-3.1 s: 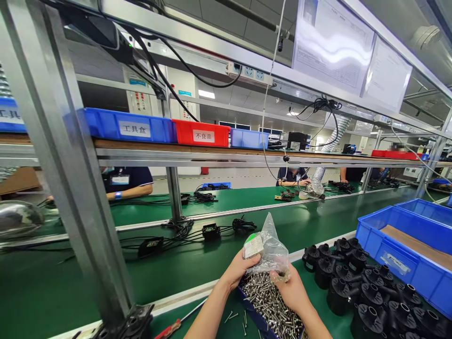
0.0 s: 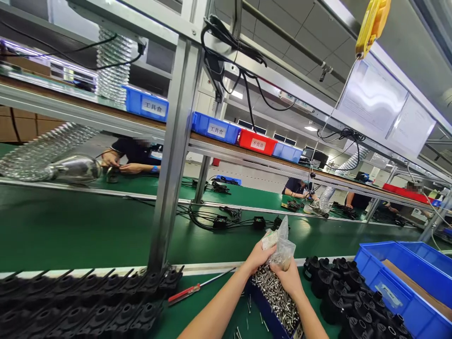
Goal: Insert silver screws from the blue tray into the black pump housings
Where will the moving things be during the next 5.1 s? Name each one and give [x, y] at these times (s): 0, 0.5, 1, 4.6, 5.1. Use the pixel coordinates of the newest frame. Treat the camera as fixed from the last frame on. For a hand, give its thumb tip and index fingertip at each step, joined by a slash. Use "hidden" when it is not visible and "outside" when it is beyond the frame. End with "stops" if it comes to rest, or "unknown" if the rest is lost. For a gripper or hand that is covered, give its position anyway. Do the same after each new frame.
clear plastic bag of screws: [280, 246] [269, 238] [253, 251] [195, 290] [195, 290]
left hand: [279, 245]/[276, 236] [268, 230]/[269, 232] [252, 242]/[258, 243] unknown
right hand: [273, 265]/[280, 250] [270, 243]/[273, 245] [257, 258]/[263, 254] unknown

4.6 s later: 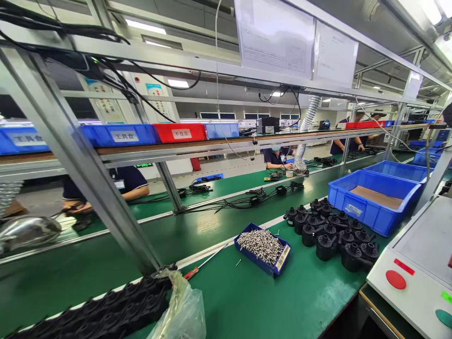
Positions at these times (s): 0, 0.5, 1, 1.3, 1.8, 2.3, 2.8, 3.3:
blue tray of silver screws: [262, 249] [262, 249] [262, 248] [264, 243] [257, 240] [260, 242] [260, 245] [265, 245]

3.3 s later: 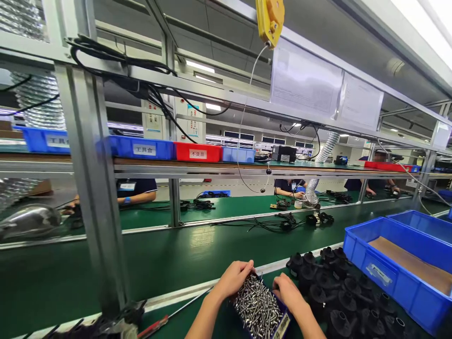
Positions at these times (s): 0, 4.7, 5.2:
blue tray of silver screws: [258, 307] [241, 304] [241, 304]
black pump housing: hidden [349, 334] [335, 338]
left hand: [256, 261]/[256, 278] outside/[340, 304] outside/[336, 330]

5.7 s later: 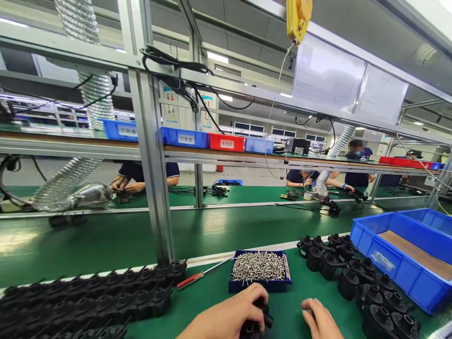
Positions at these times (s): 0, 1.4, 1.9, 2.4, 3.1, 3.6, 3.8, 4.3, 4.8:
black pump housing: [262, 314] [253, 291] stops
left hand: outside [243, 263]/[245, 266] [248, 273]/[248, 269] [249, 263]/[250, 263] [246, 289]/[249, 291] [227, 303]/[234, 304] [221, 322]/[233, 323] [224, 315]/[232, 306] [219, 317]/[224, 312]

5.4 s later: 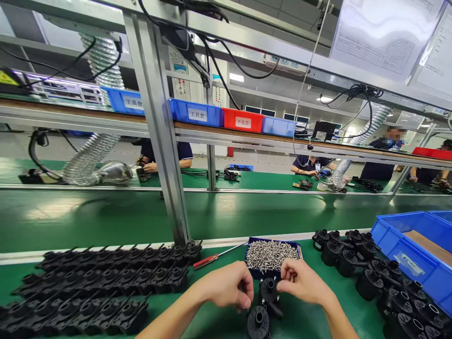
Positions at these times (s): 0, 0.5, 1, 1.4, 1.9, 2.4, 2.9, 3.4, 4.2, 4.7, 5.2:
blue tray of silver screws: [273, 257] [273, 257] [271, 256] [269, 252] [267, 249] [267, 252] stops
black pump housing: [258, 321] [258, 321] [251, 300] stops
left hand: [248, 310]/[249, 309] [255, 325]/[261, 290] [238, 317]/[261, 280] [234, 288]/[251, 266] [259, 266]/[267, 253] [258, 244]/[259, 246] [249, 281]/[250, 275] [234, 294]/[242, 290] [241, 313]/[238, 295] [242, 316]/[249, 295] [242, 314]/[250, 296]
right hand: [278, 291]/[283, 283] [279, 269]/[270, 269] [286, 280]/[292, 239] [287, 270]/[285, 239] [274, 252]/[271, 250] [282, 244]/[280, 245] [275, 260]/[274, 263] [263, 276]/[265, 268] [260, 274]/[264, 273] [259, 270]/[254, 256] [263, 274]/[258, 264]

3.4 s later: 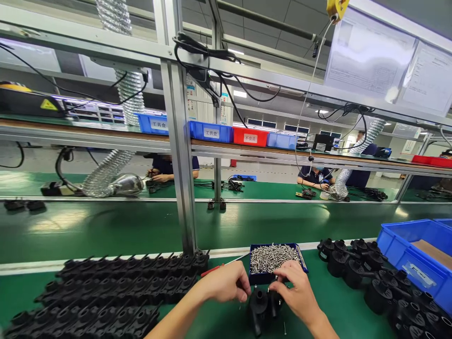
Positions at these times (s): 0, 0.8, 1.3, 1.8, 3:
left hand: [243, 301]/[250, 298] [250, 320]/[246, 303] [252, 322]/[258, 301] [251, 321]/[259, 302] [266, 320]/[268, 313]
right hand: [270, 284]/[272, 276] [268, 282]/[271, 281] [266, 278]/[261, 264] [271, 282]/[265, 271] [277, 293]/[272, 291]

